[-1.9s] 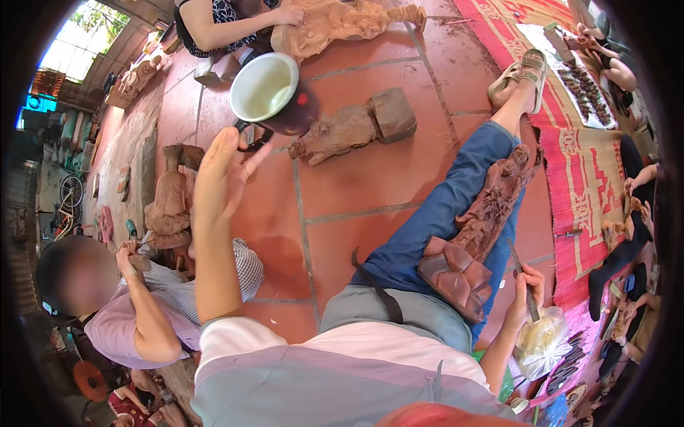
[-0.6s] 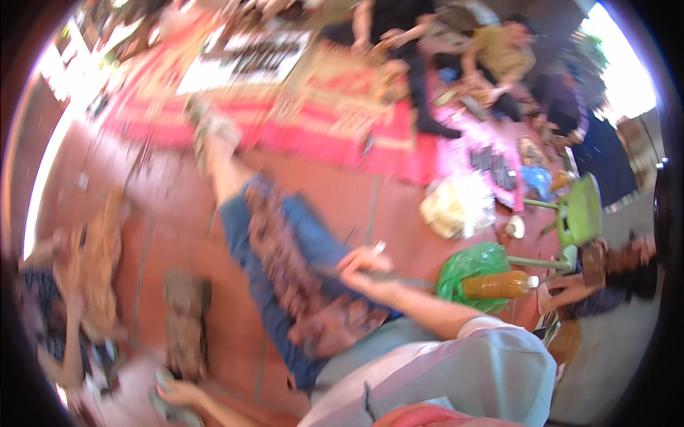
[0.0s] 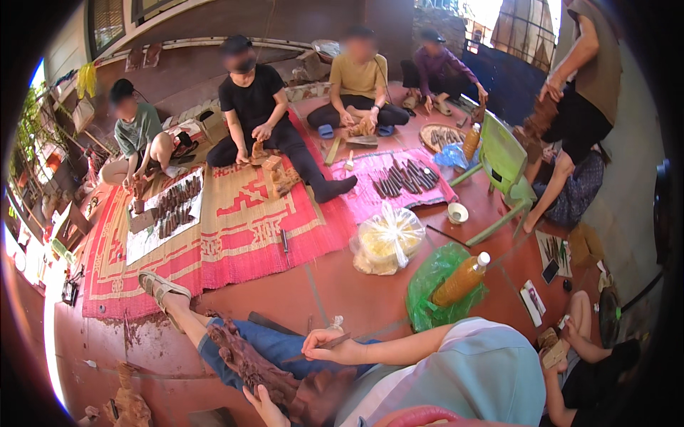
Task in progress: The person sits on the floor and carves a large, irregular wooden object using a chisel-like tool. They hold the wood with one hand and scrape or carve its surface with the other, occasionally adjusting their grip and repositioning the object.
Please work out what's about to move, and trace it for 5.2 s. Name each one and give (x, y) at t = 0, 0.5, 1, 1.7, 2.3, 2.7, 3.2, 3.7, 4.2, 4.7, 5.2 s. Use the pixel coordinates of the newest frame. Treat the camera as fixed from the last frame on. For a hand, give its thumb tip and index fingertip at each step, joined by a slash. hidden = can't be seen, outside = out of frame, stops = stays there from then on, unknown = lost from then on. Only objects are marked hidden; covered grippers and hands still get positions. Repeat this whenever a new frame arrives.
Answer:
flat metal chisel: (326, 346) (303, 351) (309, 332) (309, 329) (311, 320) (315, 315) (312, 318) (296, 306) (281, 314) (294, 325) (296, 335)
left hand: (255, 386)/(245, 381) (258, 377)/(263, 374) (265, 375)/(261, 373) (267, 382)/(261, 377) (270, 382)/(269, 379) (268, 393)/(268, 390) (264, 393)/(267, 390) (273, 390)/(275, 388) (273, 393)/(276, 390) (266, 393)/(270, 392) (264, 391)/(268, 389)
right hand: (308, 354)/(311, 354) (301, 360)/(296, 350) (307, 329)/(294, 331) (307, 331)/(297, 332) (305, 328)/(300, 327) (310, 322)/(306, 317) (303, 327)/(302, 325) (286, 311)/(280, 317) (272, 327)/(269, 325) (285, 340)/(283, 339) (285, 352)/(285, 347)

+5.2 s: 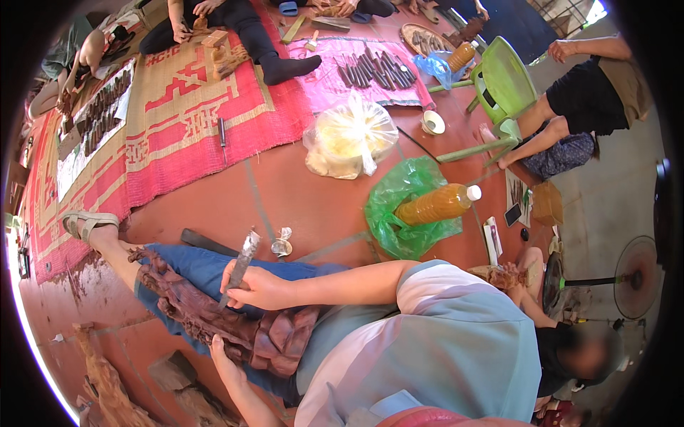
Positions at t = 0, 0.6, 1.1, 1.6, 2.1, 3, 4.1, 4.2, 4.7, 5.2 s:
flat metal chisel: (239, 269) (253, 295) (261, 305) (259, 301) (262, 305) (260, 302) (260, 304) (262, 303) (262, 293) (229, 292)
right hand: (229, 294)/(228, 287) (239, 317)/(243, 305) (247, 320)/(246, 312) (245, 317)/(244, 311) (247, 319)/(245, 312) (247, 317)/(243, 310) (247, 319)/(243, 312) (248, 319)/(245, 313) (238, 308)/(235, 302) (210, 302)/(205, 294)

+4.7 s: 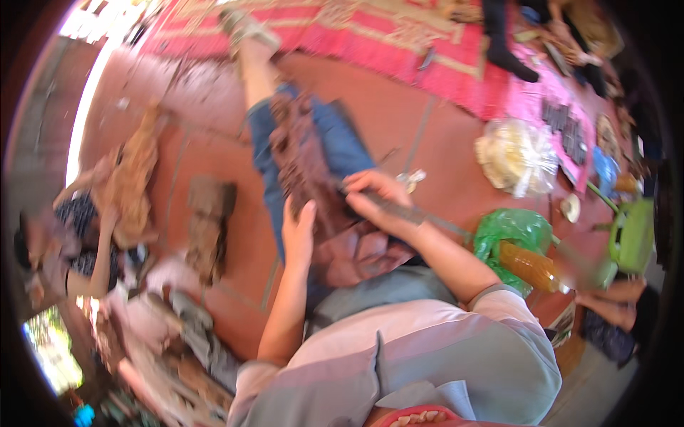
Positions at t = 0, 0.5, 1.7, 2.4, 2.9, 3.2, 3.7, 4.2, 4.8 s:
flat metal chisel: (383, 203) (352, 179) (351, 179) (343, 181) (346, 161) (346, 161) (354, 172) (342, 187) (350, 176)
right hand: (351, 198)/(352, 191) (327, 172)/(331, 163) (327, 170)/(330, 165) (322, 167)/(324, 162) (320, 151)/(324, 147) (321, 151)/(324, 148) (325, 166)/(328, 161) (320, 175)/(325, 176) (328, 166)/(333, 164)

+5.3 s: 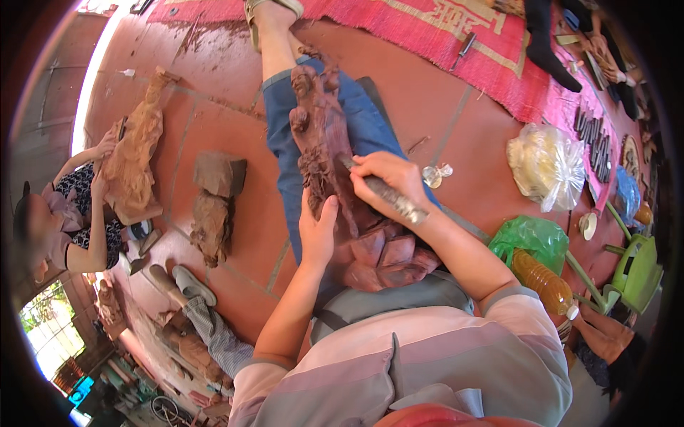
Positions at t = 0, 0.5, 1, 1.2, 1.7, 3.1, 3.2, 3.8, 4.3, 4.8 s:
reddish-brown carved wooden statue: (337, 181) (335, 181) (333, 178) (335, 178) (334, 179) (344, 197) (341, 195) (336, 195) stops
flat metal chisel: (386, 192) (375, 175) (386, 190) (384, 196) (385, 183) (443, 232) (438, 230) (426, 233) (423, 214) (365, 205)
left hand: (331, 196)/(313, 179) (332, 198)/(312, 183) (332, 196)/(312, 180) (333, 197)/(314, 182) (330, 193)/(316, 181) (330, 231)/(331, 219) (328, 228)/(331, 219) (339, 246)/(320, 222) (338, 243)/(317, 225) (343, 242)/(320, 223)
right hand: (357, 173)/(361, 169) (349, 159)/(354, 153) (356, 175)/(359, 169) (358, 177)/(360, 172) (356, 168)/(361, 165) (423, 221)/(419, 217) (415, 221)/(411, 215) (406, 223)/(401, 217) (390, 205)/(394, 198) (342, 196)/(344, 190)

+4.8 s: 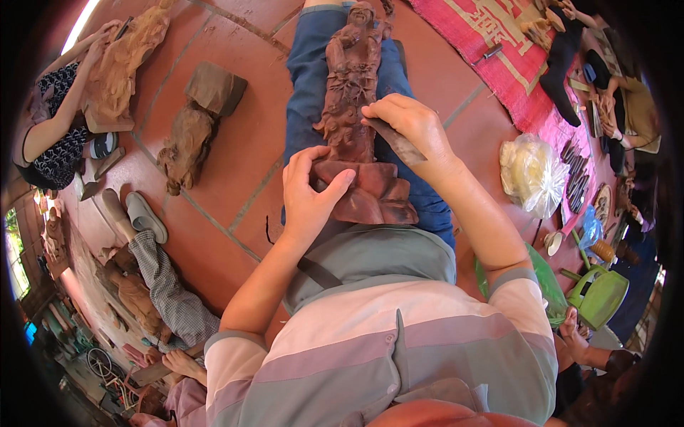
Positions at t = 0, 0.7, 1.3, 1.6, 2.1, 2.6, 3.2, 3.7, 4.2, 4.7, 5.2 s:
reddish-brown carved wooden statue: (351, 123) (350, 121) (352, 123) (352, 122) (352, 120) (349, 113) (353, 116) (348, 117) (339, 103) (340, 95) (342, 92)
flat metal chisel: (392, 138) (387, 163) (404, 139) (397, 149) (383, 183) (373, 168) (378, 159) (371, 163) (332, 188) (332, 177) (332, 169)
left hand: (349, 176)/(326, 152) (351, 176)/(329, 151) (351, 176)/(328, 152) (350, 176)/(327, 152) (348, 177)/(325, 152) (343, 175)/(323, 152) (351, 176)/(328, 152) (348, 177)/(326, 152) (318, 167)/(309, 145) stops
right hand: (371, 122)/(374, 117) (370, 147)/(373, 138) (381, 132)/(388, 126) (373, 144)/(381, 140) (368, 159)/(371, 152) (363, 156)/(371, 154) (362, 152)/(365, 137) (373, 168)/(361, 136) (340, 174)/(344, 155) (333, 167)/(342, 146) (338, 167)/(342, 152)

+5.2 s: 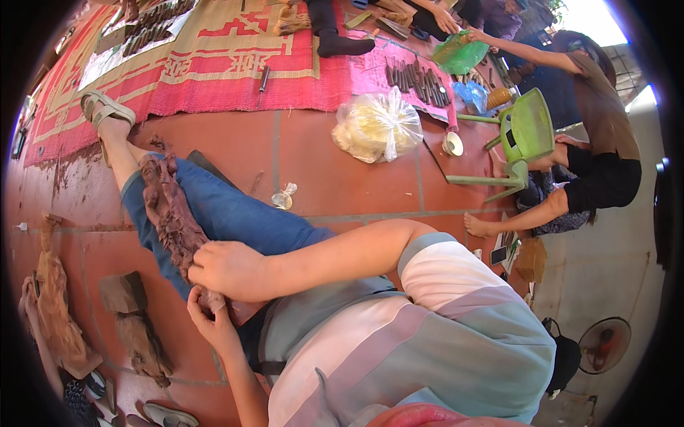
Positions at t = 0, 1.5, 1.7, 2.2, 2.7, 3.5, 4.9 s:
reddish-brown carved wooden statue: (182, 235) (194, 246) (195, 249) stops
flat metal chisel: (212, 297) (237, 281) (243, 286) (234, 279) (233, 282) (230, 280) (272, 270)
left hand: (215, 296)/(198, 288) (231, 289)/(206, 284) stops
right hand: (213, 292)/(207, 281) (222, 280)/(221, 272) (224, 283)/(224, 276) (220, 277)/(218, 272) (224, 283)/(216, 276) (228, 272)/(206, 262) (247, 273)/(228, 273)

